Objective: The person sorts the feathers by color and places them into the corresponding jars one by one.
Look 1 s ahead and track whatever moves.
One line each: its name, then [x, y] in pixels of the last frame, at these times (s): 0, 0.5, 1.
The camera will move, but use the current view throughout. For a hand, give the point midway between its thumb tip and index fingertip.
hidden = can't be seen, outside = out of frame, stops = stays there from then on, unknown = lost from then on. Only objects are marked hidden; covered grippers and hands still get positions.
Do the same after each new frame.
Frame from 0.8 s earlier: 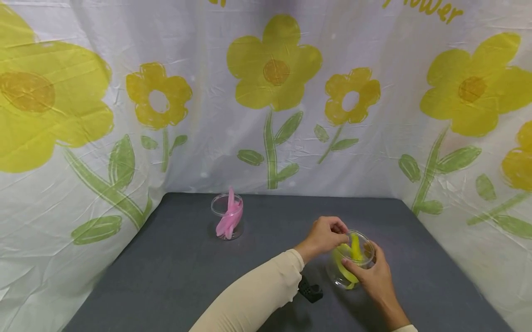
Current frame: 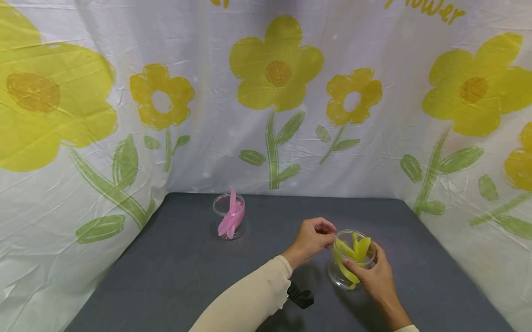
yellow feather: [362, 247] [360, 244] [353, 233]
clear jar with yellow feathers: [351, 260] [349, 256] [342, 243]
left hand: [331, 234] [308, 228] [283, 229]
right hand: [352, 248] [350, 244] [345, 233]

